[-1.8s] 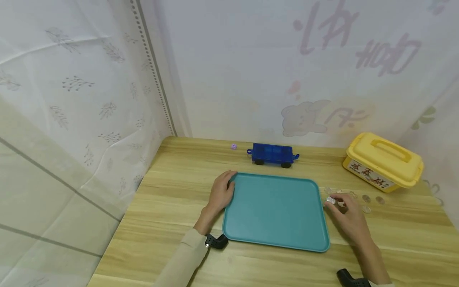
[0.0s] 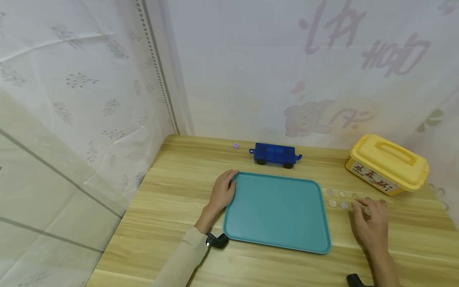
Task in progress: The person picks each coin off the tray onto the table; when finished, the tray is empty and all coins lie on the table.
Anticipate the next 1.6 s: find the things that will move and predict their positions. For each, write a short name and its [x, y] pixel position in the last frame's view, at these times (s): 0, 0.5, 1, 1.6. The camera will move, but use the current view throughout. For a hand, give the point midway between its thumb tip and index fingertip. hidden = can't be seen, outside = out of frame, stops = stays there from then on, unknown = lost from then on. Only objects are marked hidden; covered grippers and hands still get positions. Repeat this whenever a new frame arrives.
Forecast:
right hand: [352, 204] [306, 185] [302, 185] [301, 186]

